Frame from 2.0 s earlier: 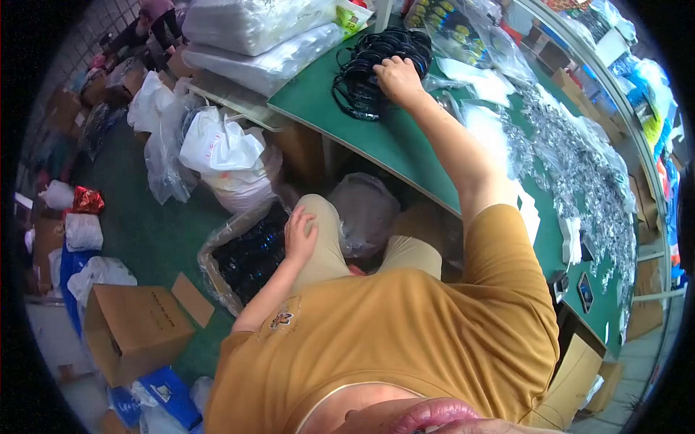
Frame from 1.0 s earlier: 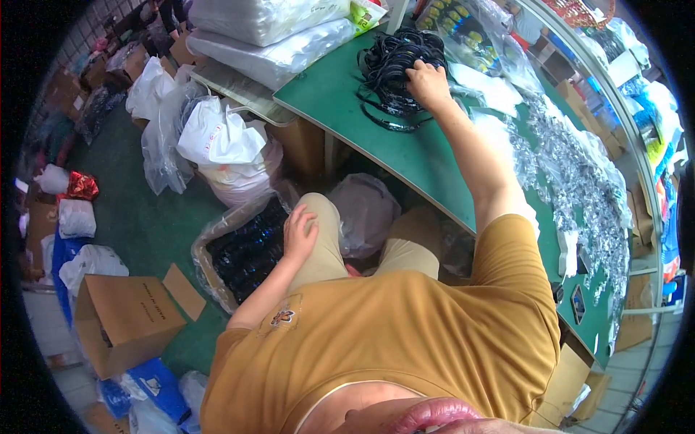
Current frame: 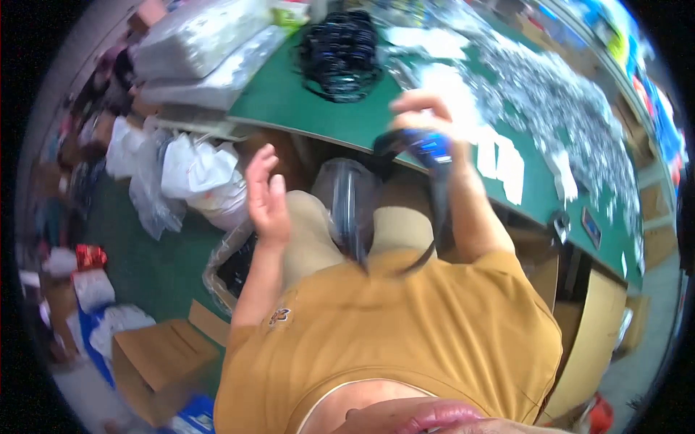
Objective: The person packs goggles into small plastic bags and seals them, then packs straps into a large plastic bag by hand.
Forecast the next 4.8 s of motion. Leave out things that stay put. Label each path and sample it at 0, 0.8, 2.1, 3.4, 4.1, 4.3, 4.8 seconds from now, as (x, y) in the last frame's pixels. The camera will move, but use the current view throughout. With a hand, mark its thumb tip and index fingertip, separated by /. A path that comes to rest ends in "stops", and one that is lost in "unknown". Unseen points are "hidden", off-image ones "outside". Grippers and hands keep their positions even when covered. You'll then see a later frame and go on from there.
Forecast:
black swimming goggles with mirrored lenses: (418, 146) (272, 212) (314, 204) (316, 179) (352, 107) (338, 113) (233, 186)
clear protective lens film: hidden hidden (378, 74) (395, 68) (351, 100) (338, 105) (306, 156)
left hand: (282, 181)/(280, 163) (266, 210)/(276, 214) (310, 197)/(321, 202) (311, 170)/(323, 174) (355, 106)/(359, 103) (343, 119)/(349, 111) (236, 198)/(226, 186)
right hand: (397, 143)/(394, 125) (309, 186)/(302, 177) (400, 81)/(405, 81) (405, 81)/(408, 82) (361, 126)/(371, 129) (371, 112)/(367, 109) (315, 182)/(306, 167)

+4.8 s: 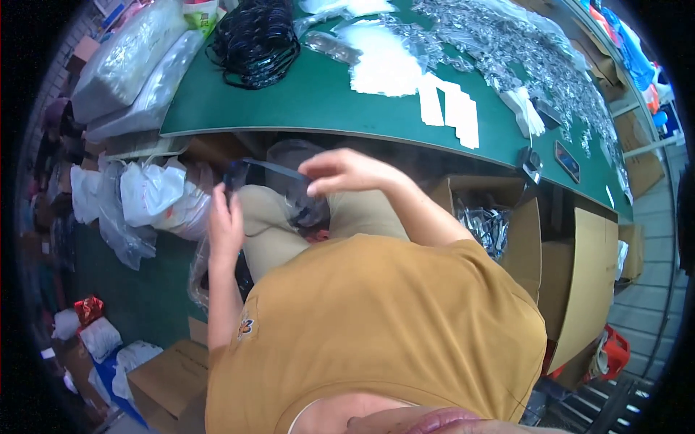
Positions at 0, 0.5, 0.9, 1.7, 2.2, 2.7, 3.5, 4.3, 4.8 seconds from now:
black swimming goggles with mirrored lenses: (235, 184) (282, 204) (293, 172) (295, 167) (297, 170) (307, 177) (249, 165) (270, 161) (267, 187)
clear protective lens film: (307, 155) (282, 199) (290, 164) (294, 162) (295, 164) (305, 180) hidden hidden hidden
white paper card strip: hidden hidden hidden hidden (456, 99) (320, 178) (243, 152) (271, 167) (267, 189)
left hand: (237, 196)/(227, 185) (287, 202)/(291, 197) (279, 163)/(301, 160) (295, 169)/(303, 160) (296, 173)/(304, 164) (297, 158)/(319, 158) (249, 163)/(259, 144) (265, 171)/(279, 163) (266, 196)/(285, 186)
right hand: (316, 181)/(307, 166) (441, 76)/(445, 76) (313, 181)/(312, 173) (432, 129)/(431, 117) (447, 83)/(455, 80) (311, 140)/(307, 130) (302, 138)/(292, 149) (262, 110)/(262, 106) (267, 127)/(255, 140)

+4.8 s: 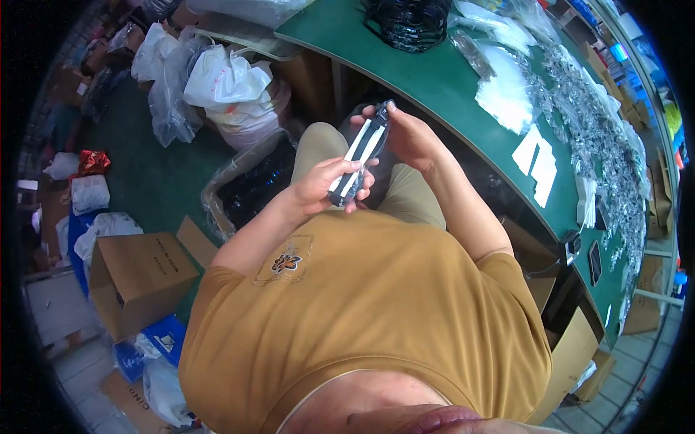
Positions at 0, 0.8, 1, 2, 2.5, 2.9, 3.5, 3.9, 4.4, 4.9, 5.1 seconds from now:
black swimming goggles with mirrored lenses: (361, 155) (361, 182) (363, 189) (562, 149) (561, 149) (561, 148) (559, 148) (556, 139) (511, 101) (380, 129) (390, 130)
white paper card strip: (359, 157) (357, 187) (355, 196) hidden hidden hidden hidden hidden hidden hidden hidden
small clear plastic bag: hidden hidden hidden hidden hidden (491, 77) (484, 111) (430, 84) (351, 172) (357, 178) (361, 173)
left hand: (358, 162)/(375, 163) (368, 167)/(373, 181) (370, 181)/(374, 190) (530, 91)/(527, 84) (508, 88)/(499, 78) (499, 82)/(498, 69) (496, 111)/(497, 99) (408, 110)/(412, 106) (336, 145)/(334, 149) (354, 154)/(344, 153) (359, 157)/(356, 154)
right hand: (389, 105)/(370, 110) (392, 166)/(376, 151) (396, 181)/(377, 156) (566, 141)/(565, 140) (564, 139)/(563, 138) (563, 139)/(563, 137) (561, 138)/(561, 136) (557, 130)/(554, 126) (471, 132)/(473, 110) (361, 148)/(366, 137) (372, 149)/(376, 139)

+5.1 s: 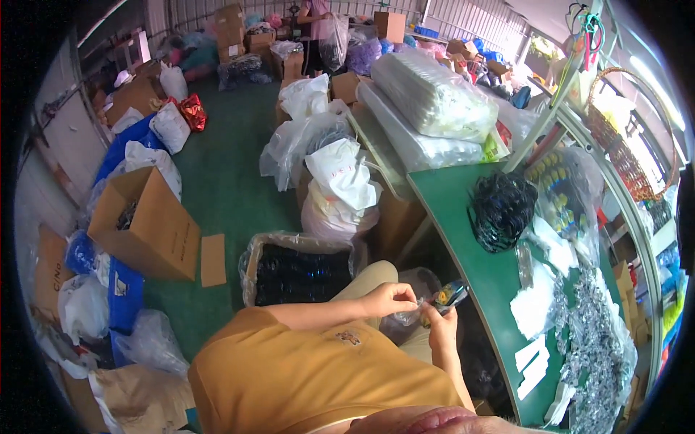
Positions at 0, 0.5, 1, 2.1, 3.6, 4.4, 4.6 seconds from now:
black swimming goggles with mirrored lenses: (444, 299) (430, 305) (424, 306) (416, 309) (405, 325) (417, 316) (413, 314)
small clear plastic bag: (406, 318) (404, 323) (402, 307) (404, 319) (407, 323) (429, 298) (417, 306)
left hand: (413, 306)/(411, 303) (408, 313)/(413, 302) (404, 284)/(401, 281) (399, 309)/(400, 305) (403, 309)/(404, 307) (404, 322)/(405, 318) (405, 332)/(407, 330)
right hand: (424, 306)/(431, 300) (419, 318)/(422, 309) (407, 313)/(411, 306) (419, 319)/(425, 308) (400, 342)/(418, 337) (406, 322)/(402, 326) (401, 325)/(402, 326)

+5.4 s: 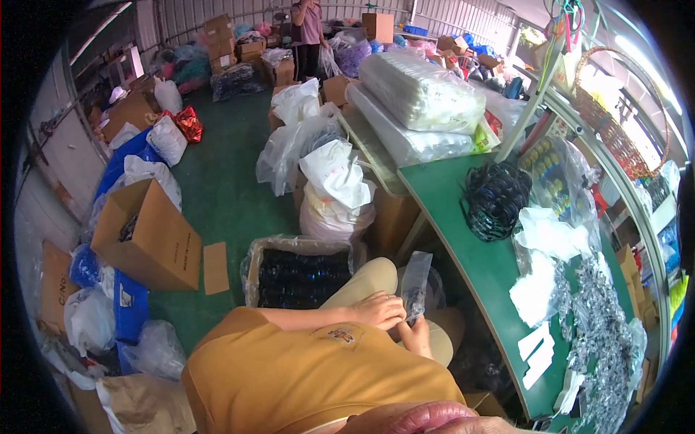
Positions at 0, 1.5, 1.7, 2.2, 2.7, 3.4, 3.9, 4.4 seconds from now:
black swimming goggles with mirrored lenses: (413, 304) (396, 310) (402, 295) (401, 305) (411, 295) (402, 308) (406, 311) (407, 312)
small clear plastic bag: (414, 285) (393, 299) (403, 283) (404, 289) (414, 285) (406, 299) (407, 306) (407, 307)
left hand: (400, 323)/(400, 318) (403, 299)/(407, 304) (403, 291)/(407, 294) (405, 294)/(404, 289) (407, 323)/(412, 319) (399, 303)/(400, 301) (399, 326)/(398, 316) (398, 324)/(395, 317)
right hand: (401, 321)/(405, 312) (402, 328)/(400, 316) (409, 315)/(409, 304) (399, 317)/(411, 306) (409, 313)/(415, 304) (408, 310)/(408, 306) (416, 311)/(413, 315) (416, 312)/(413, 314)

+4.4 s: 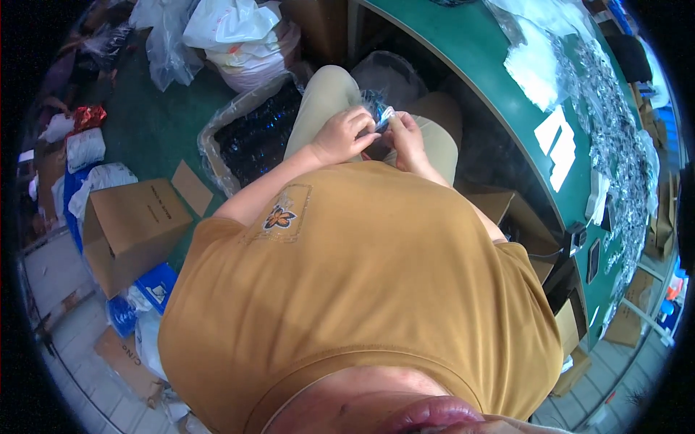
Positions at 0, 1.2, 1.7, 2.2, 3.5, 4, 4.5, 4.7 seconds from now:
black swimming goggles with mirrored lenses: (379, 117) (403, 127) (373, 131) (373, 145) (372, 152) (380, 144) stops
small clear plastic bag: (377, 112) (384, 127) (373, 131) (373, 145) (372, 152) (377, 145) stops
left hand: (374, 137)/(367, 130) (381, 129)/(379, 132) (367, 136)/(363, 133) (359, 149)/(363, 139) (359, 145)/(368, 143) (359, 145)/(372, 143) (367, 159)/(374, 152) (374, 157)/(374, 144)
right hand: (391, 113)/(389, 117) (388, 136)/(386, 122) (387, 132)/(387, 126) (387, 148)/(388, 139) (386, 154)/(380, 149) (394, 146)/(385, 135) (387, 147)/(381, 142) (388, 139)/(381, 134)

